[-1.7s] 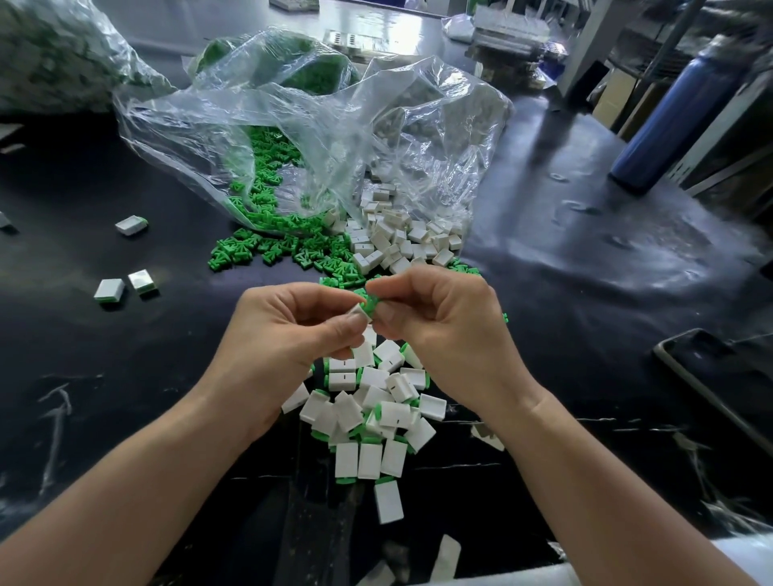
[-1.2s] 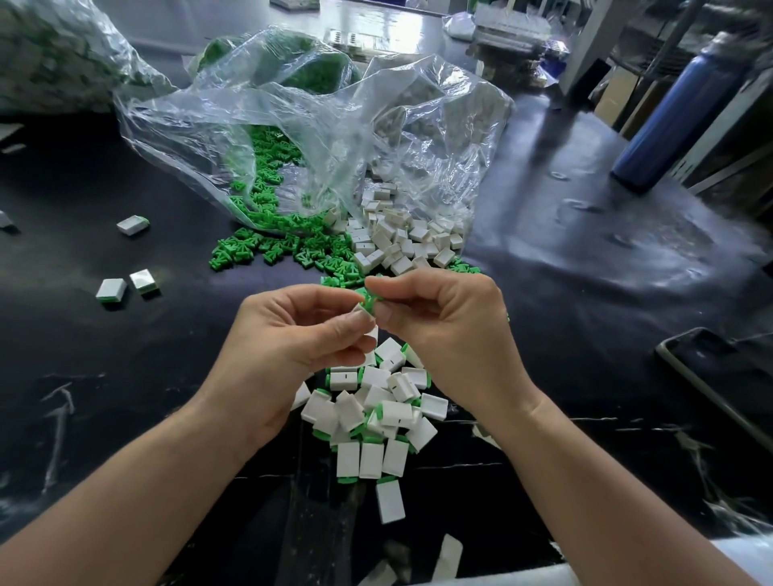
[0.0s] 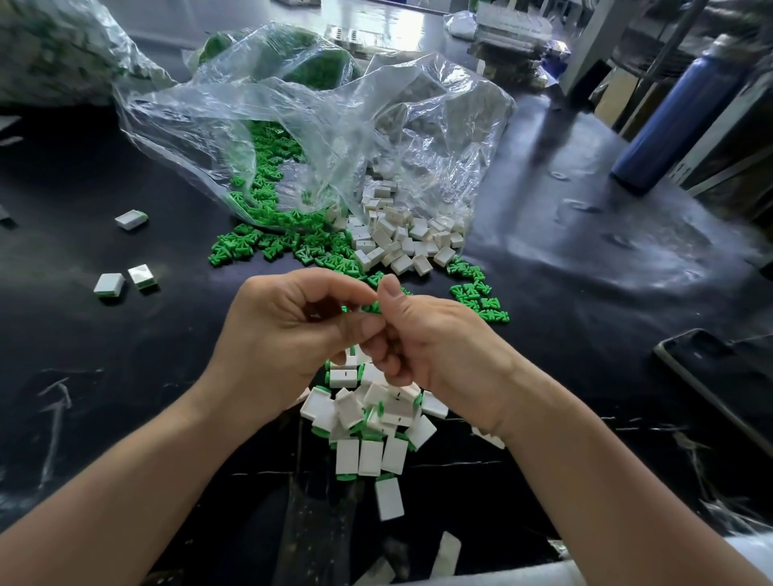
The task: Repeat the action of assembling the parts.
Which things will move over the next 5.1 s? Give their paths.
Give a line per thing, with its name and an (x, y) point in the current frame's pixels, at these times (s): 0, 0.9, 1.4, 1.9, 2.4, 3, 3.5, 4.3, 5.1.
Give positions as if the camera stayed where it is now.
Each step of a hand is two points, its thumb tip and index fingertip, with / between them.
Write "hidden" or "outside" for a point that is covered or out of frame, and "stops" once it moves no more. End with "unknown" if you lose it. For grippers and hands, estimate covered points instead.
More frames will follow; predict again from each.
left hand: (387, 324)/(390, 302) (398, 330)/(404, 324) (402, 341)/(391, 300) (386, 326)/(393, 295) (403, 334)/(397, 316) (388, 320)/(389, 298) (396, 334)/(392, 315) (377, 340)/(398, 310) (360, 325)/(387, 313)
right hand: (377, 282)/(364, 344) (361, 278)/(369, 351) (373, 291)/(363, 350) (367, 281)/(329, 363) (358, 263)/(321, 370) (370, 257)/(316, 338) (320, 308)/(386, 392) (352, 272)/(343, 360) (366, 287)/(340, 337)

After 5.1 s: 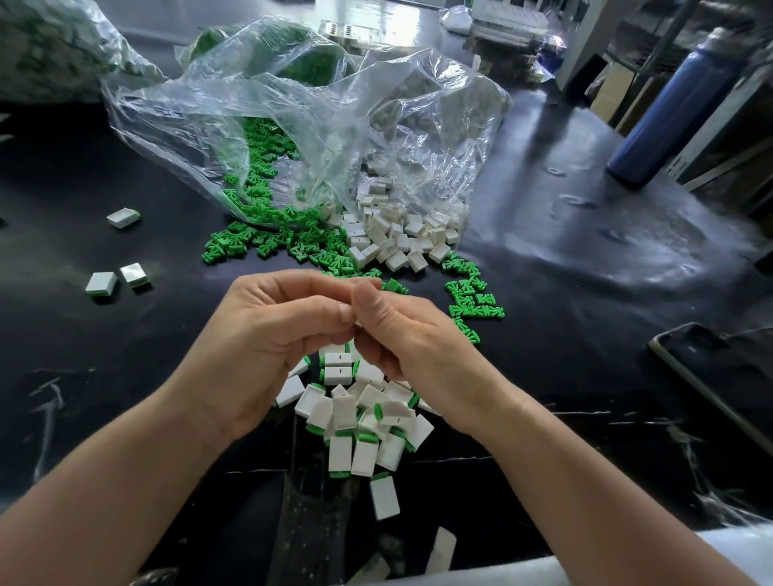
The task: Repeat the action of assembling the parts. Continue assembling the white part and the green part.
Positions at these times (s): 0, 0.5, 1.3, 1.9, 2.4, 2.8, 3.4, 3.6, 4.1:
white plastic housing: hidden hidden hidden (373, 306) (332, 331) (332, 331) (332, 331) hidden hidden
white plastic housing: (417, 261) (417, 261) (417, 261) (417, 261) (417, 261) (417, 262) (416, 271) (415, 275) (364, 306)
green plastic insert: hidden hidden hidden hidden (299, 298) (288, 303) (333, 294) (352, 298) (359, 303)
left hand: (353, 322)/(379, 309) (362, 338)/(380, 313) (357, 322)/(382, 316) (348, 298)/(365, 272) (301, 291)/(318, 256) (283, 310)/(305, 281) (328, 301)/(336, 283) (354, 310)/(348, 297) (365, 319)/(367, 304)
right hand: (358, 283)/(334, 334) (358, 290)/(310, 310) (346, 284)/(311, 324) (362, 289)/(370, 305) (330, 334)/(353, 363) (409, 271)/(408, 246) (419, 277)/(411, 273) (411, 266)/(416, 259) (362, 296)/(351, 293)

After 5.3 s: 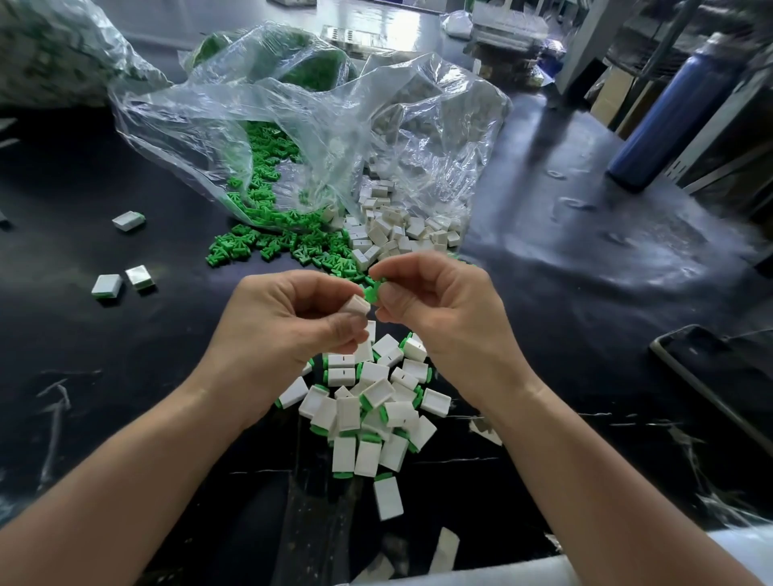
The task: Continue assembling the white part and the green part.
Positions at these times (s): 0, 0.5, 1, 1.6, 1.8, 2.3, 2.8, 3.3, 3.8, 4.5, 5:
green plastic insert: (372, 292) (363, 297) (362, 314) (361, 303) (374, 301) (373, 302) (372, 304) (372, 305) (371, 308) (368, 303) (366, 300)
left hand: (374, 324)/(373, 297) (373, 325)/(374, 305) (375, 332)/(379, 317) (373, 320)/(374, 302) (387, 321)/(381, 309) (402, 334)/(397, 302) (385, 319)/(392, 294) (388, 330)/(386, 294) (390, 318)/(387, 289) (396, 324)/(382, 302) (380, 324)/(384, 310)
right hand: (371, 289)/(364, 275) (359, 303)/(359, 291) (366, 306)/(350, 297) (360, 298)/(348, 294) (381, 267)/(339, 320) (362, 278)/(358, 353) (368, 266)/(327, 354) (375, 266)/(358, 352) (377, 275)/(359, 341) (366, 284)/(353, 351) (350, 284)/(344, 341)

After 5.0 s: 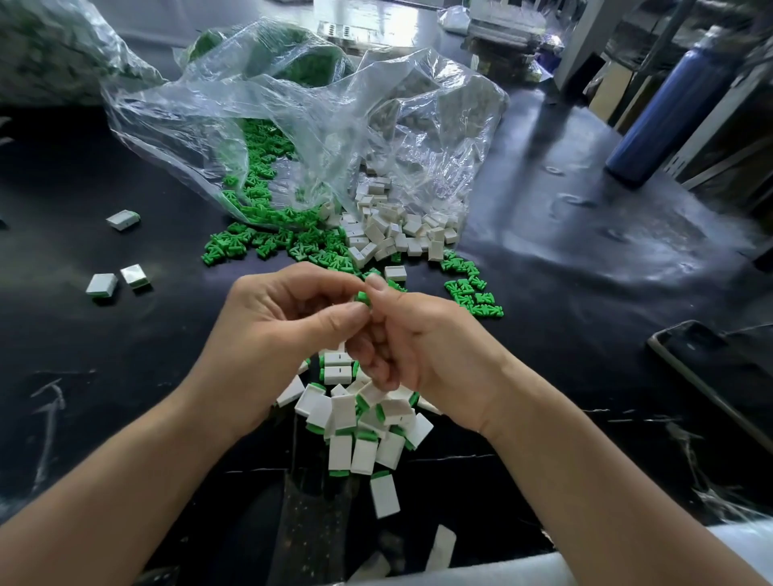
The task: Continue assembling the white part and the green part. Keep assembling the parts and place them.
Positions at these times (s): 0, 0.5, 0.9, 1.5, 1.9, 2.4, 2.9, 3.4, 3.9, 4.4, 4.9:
white plastic housing: hidden (359, 313) hidden hidden hidden (362, 307) (375, 312) (419, 344) stops
green plastic insert: (362, 297) (359, 300) hidden hidden hidden (365, 291) (372, 304) (406, 340) stops
white plastic housing: (395, 273) (395, 273) (395, 273) (395, 273) (395, 273) (395, 273) (395, 273) (395, 273) (405, 285) (347, 296) (342, 302)
left hand: (376, 322)/(380, 307) (359, 321)/(378, 295) (370, 315)/(403, 300) (362, 313)/(384, 299) (362, 320)/(382, 304) (361, 296)/(393, 284) (297, 271)/(312, 252) (308, 277)/(326, 260) (316, 282)/(334, 268) (352, 296)/(353, 284) (333, 300)/(345, 284)
right hand: (346, 281)/(340, 339) (352, 279)/(347, 340) (351, 284)/(329, 332) (345, 290)/(344, 332) (343, 289)/(335, 325) (362, 268)/(349, 328) (364, 297)/(370, 297) (428, 264)/(420, 256) (415, 284)/(395, 267) (343, 315)/(348, 292) (456, 292)/(436, 285)

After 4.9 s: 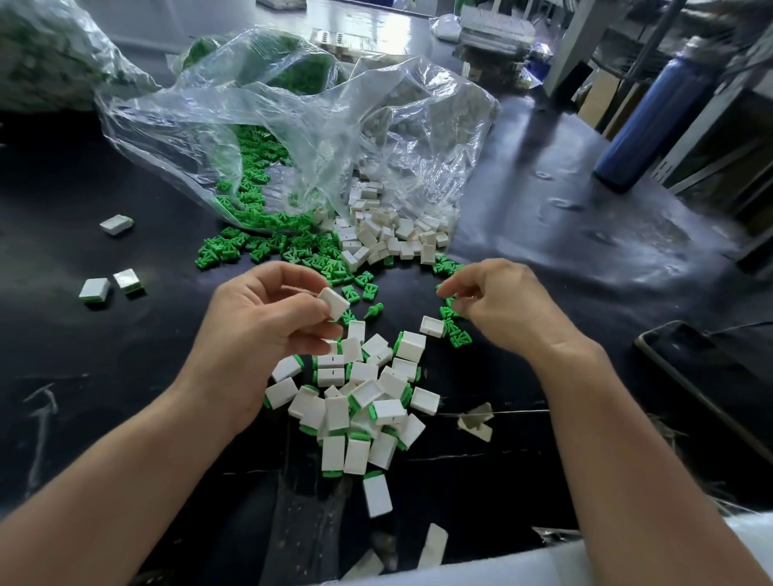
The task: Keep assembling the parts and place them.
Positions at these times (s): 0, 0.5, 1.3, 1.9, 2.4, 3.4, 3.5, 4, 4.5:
white plastic housing: (332, 303) (335, 304) (345, 309) (347, 312) hidden hidden hidden hidden hidden
green plastic insert: (452, 300) (438, 282) (362, 297) (353, 304) (356, 297) (367, 302) (367, 297) (361, 309) (365, 307)
left hand: (325, 303)/(337, 287) (342, 309)/(346, 294) (359, 315)/(362, 300) (360, 320)/(356, 314) (359, 314)/(368, 296) (367, 324)/(378, 305) (360, 320)/(379, 300) (362, 328)/(373, 297) (364, 329)/(373, 304)
right hand: (448, 294)/(428, 288) (434, 280)/(420, 274) (358, 296)/(352, 284) (350, 304)/(336, 285) (352, 296)/(341, 277) (369, 267)/(350, 345) (365, 264)/(353, 341) (349, 270)/(343, 357) (368, 270)/(352, 366)

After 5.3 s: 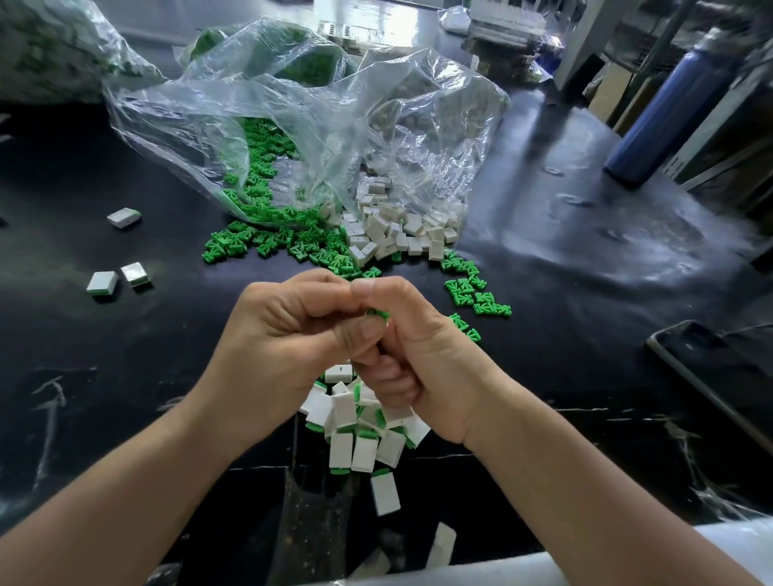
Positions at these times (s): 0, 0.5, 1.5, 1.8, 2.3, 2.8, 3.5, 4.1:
white plastic housing: hidden hidden (368, 318) (368, 322) (362, 325) (362, 318) (361, 309) (365, 344)
green plastic insert: (378, 314) (370, 299) (373, 302) (373, 310) hidden hidden (362, 293) (353, 344)
left hand: (381, 335)/(398, 312) (381, 318)/(387, 317) (374, 325)/(389, 300) (370, 316)/(392, 304) (363, 321)/(394, 312) (372, 336)/(393, 320) (358, 301)/(385, 286) (319, 283)/(342, 266)
right hand: (354, 289)/(388, 356) (347, 258)/(373, 346) (373, 266)/(350, 352) (364, 275)/(336, 349) (348, 276)/(315, 320) (346, 283)/(317, 317) (351, 290)/(348, 312) (351, 357)/(348, 337)

